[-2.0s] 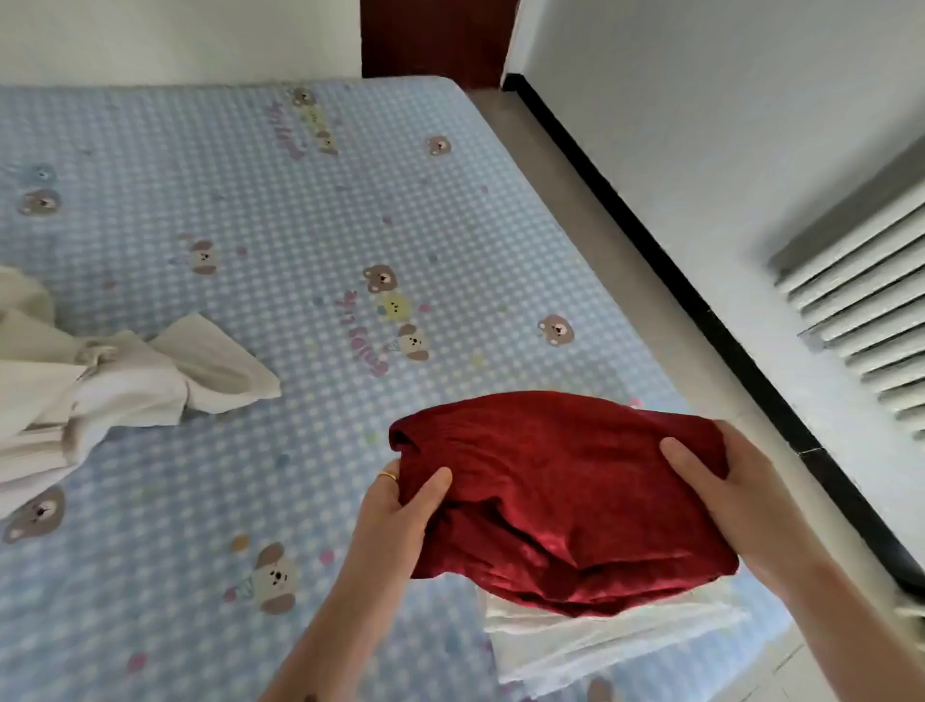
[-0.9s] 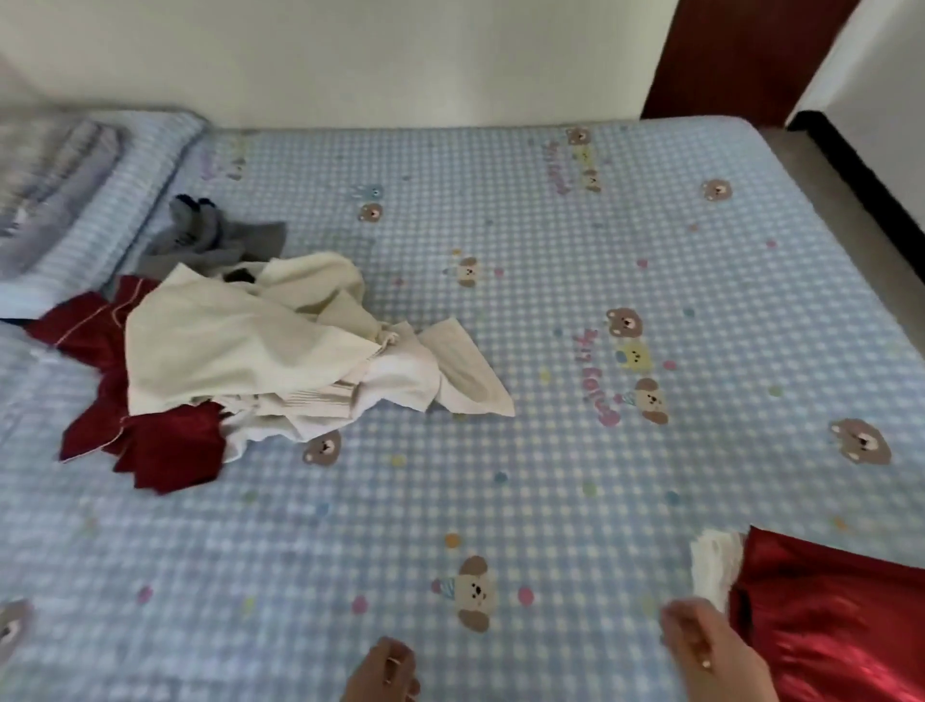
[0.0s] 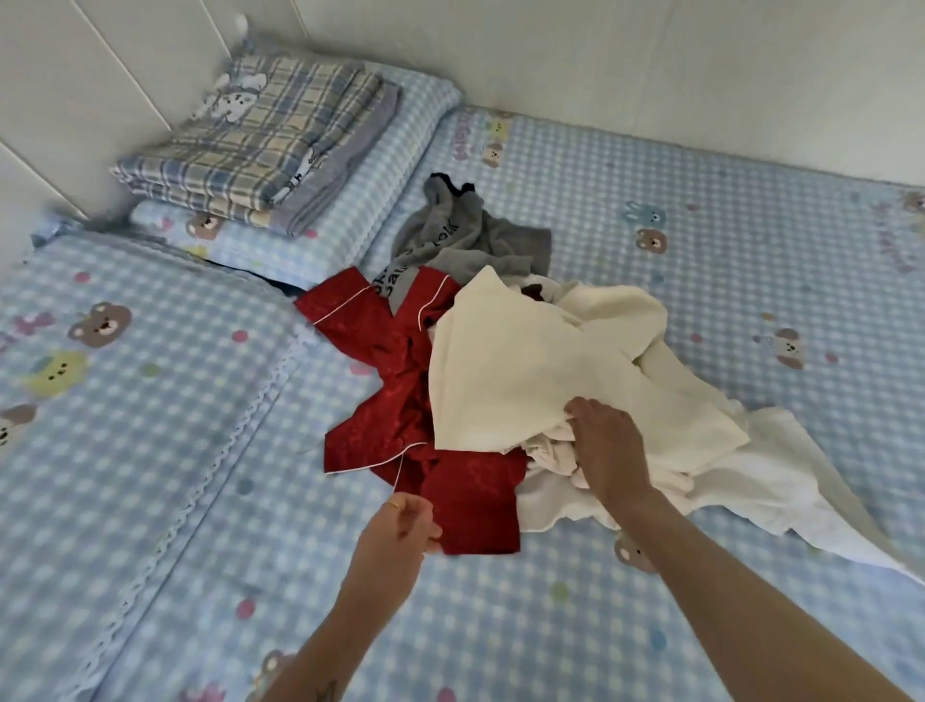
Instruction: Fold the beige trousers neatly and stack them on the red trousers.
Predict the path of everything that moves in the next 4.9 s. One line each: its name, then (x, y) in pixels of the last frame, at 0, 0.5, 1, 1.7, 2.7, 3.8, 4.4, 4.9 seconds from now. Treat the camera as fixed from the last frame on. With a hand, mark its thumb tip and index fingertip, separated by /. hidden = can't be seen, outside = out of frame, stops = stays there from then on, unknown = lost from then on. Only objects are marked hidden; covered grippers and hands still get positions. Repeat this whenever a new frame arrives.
beige trousers: (564, 369) (611, 527) (596, 619) outside outside outside outside outside
left hand: (426, 512)/(432, 515) (500, 527)/(488, 525) outside outside outside outside outside (744, 675)/(717, 629)
right hand: (580, 427)/(571, 417) outside outside unknown

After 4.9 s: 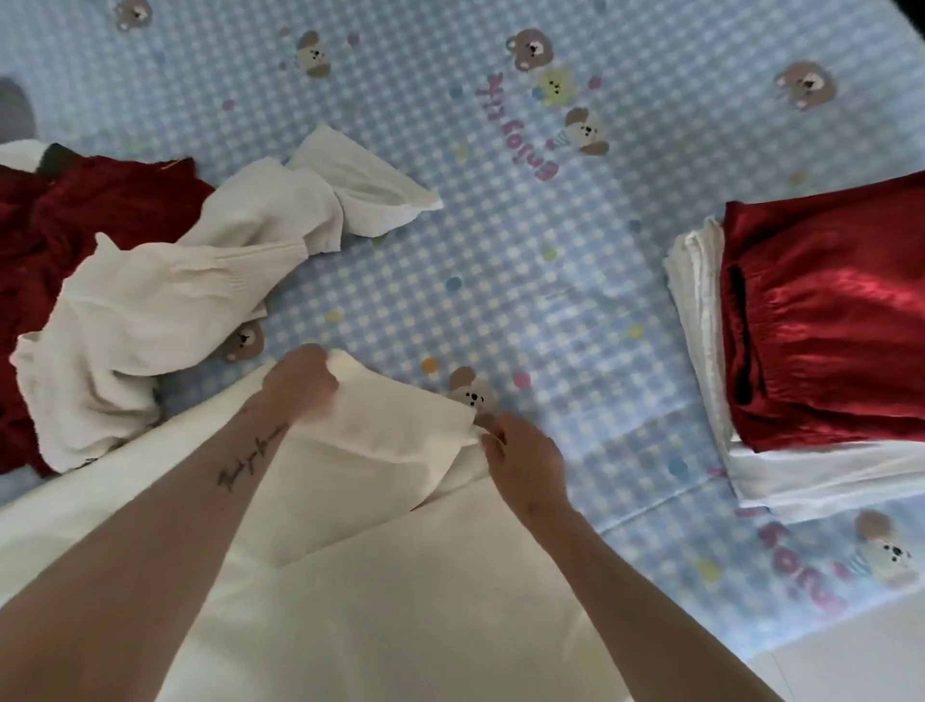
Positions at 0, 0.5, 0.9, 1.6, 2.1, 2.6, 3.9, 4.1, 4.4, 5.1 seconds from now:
beige trousers: (332, 564) (331, 503) (275, 527) (252, 567) (252, 574) (260, 590) (342, 586) (289, 637) (242, 658) (320, 620)
left hand: (336, 375)/(318, 357) (375, 286)/(390, 255) (395, 528)/(389, 516) (333, 530)/(335, 509) (292, 588)/(283, 552) outside outside outside (237, 687)/(239, 659) (450, 469)/(438, 431)
right hand: (489, 437)/(486, 433) (485, 360)/(491, 364) (490, 404)/(505, 399) (496, 420)/(503, 431) (528, 568)/(572, 554) (445, 576)/(423, 517) unknown

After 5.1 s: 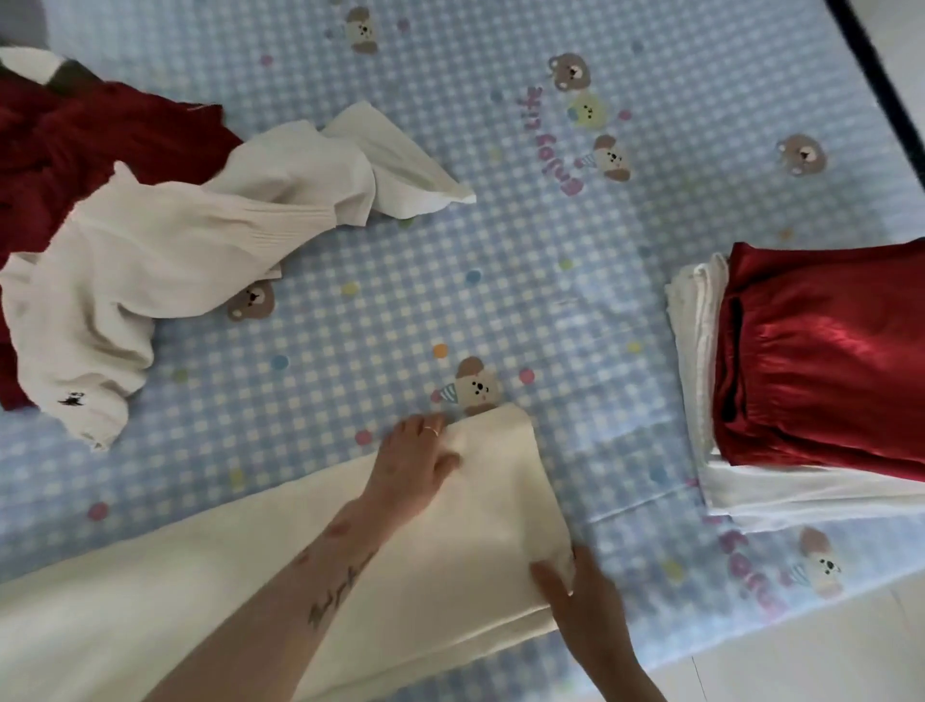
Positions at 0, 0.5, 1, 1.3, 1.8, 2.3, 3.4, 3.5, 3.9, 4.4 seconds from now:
beige trousers: (303, 586) (367, 511) (334, 533) (334, 533) (261, 544) (209, 567) (433, 479) (432, 479) (428, 473) (478, 473)
left hand: (452, 451)/(443, 414) (541, 510)/(517, 480) (384, 534)/(359, 494) (170, 655)/(147, 613) outside outside/(10, 687) (279, 527)/(267, 481) (292, 524)/(273, 477) (340, 509)/(329, 471) (555, 334)/(556, 300)
right hand: (532, 564)/(559, 550) (647, 443)/(650, 450) (413, 465)/(407, 419) (398, 446)/(413, 409) (118, 636)/(98, 593) outside (386, 502)/(408, 457) (389, 491)/(411, 437) (453, 481)/(456, 442) (611, 448)/(623, 411)

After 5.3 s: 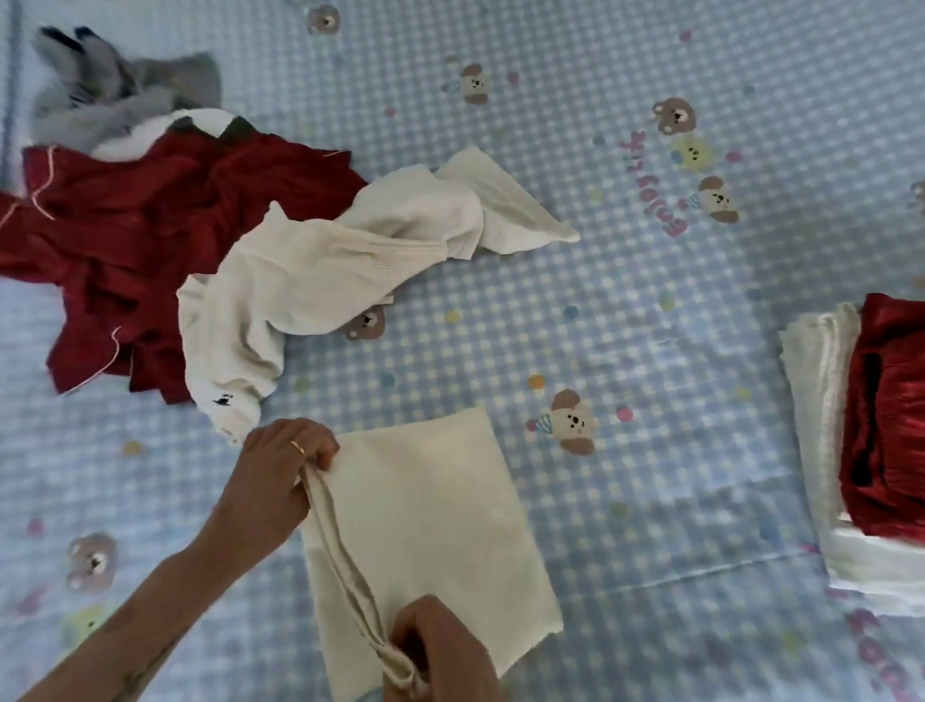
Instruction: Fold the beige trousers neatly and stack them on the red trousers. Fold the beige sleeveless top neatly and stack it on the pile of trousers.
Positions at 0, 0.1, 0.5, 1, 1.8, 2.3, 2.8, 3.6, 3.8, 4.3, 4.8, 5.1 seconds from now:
beige trousers: (426, 543) (419, 548) (414, 545) (619, 400) (842, 225) (817, 229) stops
beige sleeveless knit top: (282, 287) (282, 287) (282, 287) (282, 287) (282, 287) (282, 287) (282, 287) (393, 440) (400, 445) (471, 451) (477, 453) (516, 494)
left hand: (294, 493)/(326, 468) (272, 511)/(305, 490) (361, 608)/(313, 546) (530, 416)/(477, 385) (809, 272)/(769, 260) (575, 370)/(573, 364) (246, 412)/(245, 399) (357, 538)/(341, 523) (365, 461)/(345, 406) (248, 503)/(259, 471) (554, 553)/(533, 541) (524, 668)/(502, 647)

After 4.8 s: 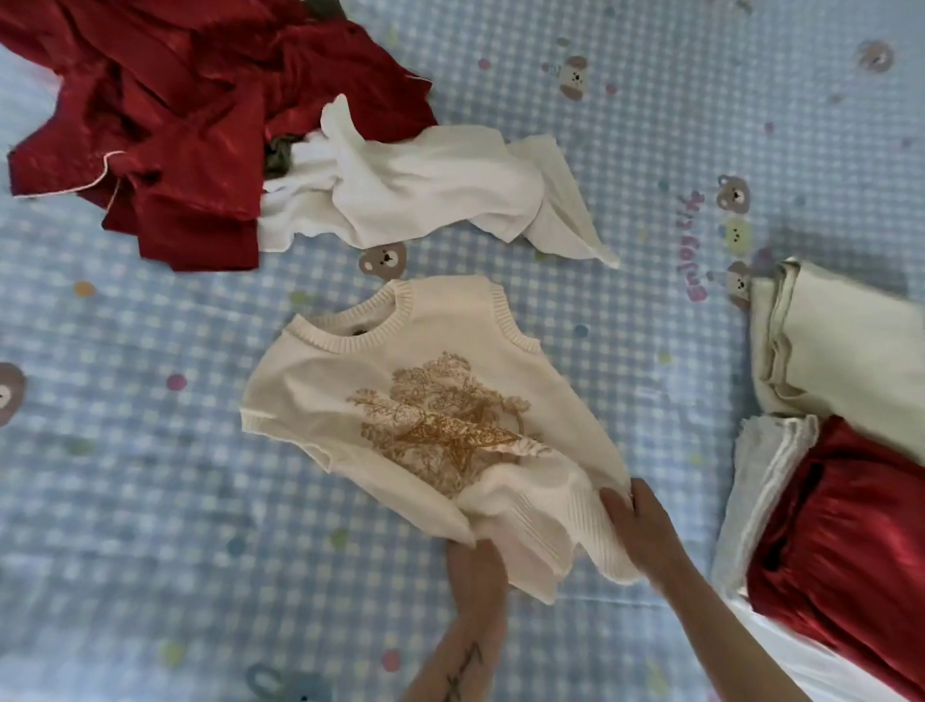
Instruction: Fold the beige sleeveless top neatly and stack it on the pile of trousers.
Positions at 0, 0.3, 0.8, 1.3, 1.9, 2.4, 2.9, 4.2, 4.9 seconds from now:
beige sleeveless knit top: (448, 427) (469, 478) (480, 512) (497, 419) (483, 451) (479, 466) (479, 466) (502, 572) (445, 475)
left hand: (488, 543)/(469, 525) (423, 638)/(406, 613) (347, 484)/(301, 483) (384, 255)/(376, 239) (394, 553)/(344, 513) (432, 531)/(418, 488) (404, 386)/(391, 359) (397, 604)/(345, 589) (391, 414)/(384, 370)
right hand: (605, 490)/(610, 498) (621, 533)/(630, 543) (588, 431)/(601, 409) (620, 293)/(638, 281) (599, 533)/(620, 515) (548, 518)/(566, 476) (621, 394)/(631, 371) (388, 474)/(387, 447) (464, 460)/(476, 424)

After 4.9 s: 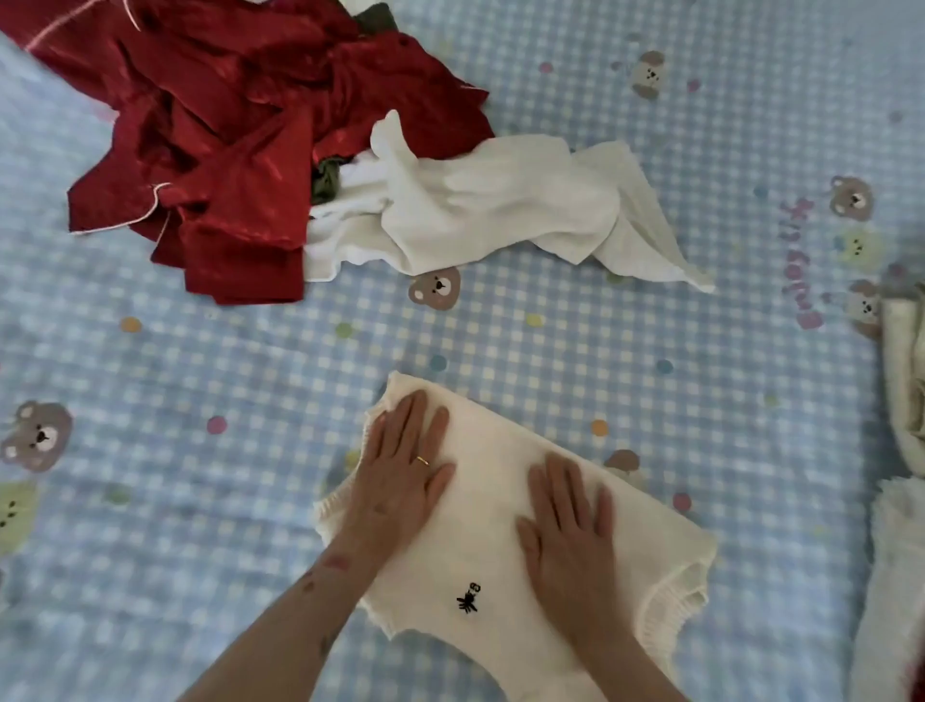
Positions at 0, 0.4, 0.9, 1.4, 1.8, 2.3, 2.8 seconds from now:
beige sleeveless knit top: (506, 543) (506, 543) (486, 515) (433, 509) (492, 500) (697, 465) outside
left hand: (444, 462)/(435, 411) outside/(612, 664) (530, 650)/(541, 614) (371, 549)/(319, 535) (422, 536)/(391, 509) (605, 488)/(593, 460) outside
right hand: (527, 520)/(540, 474) (729, 596)/(679, 529) (662, 498)/(661, 488) (409, 384)/(418, 360) (571, 458)/(589, 463) (804, 436)/(790, 449) outside

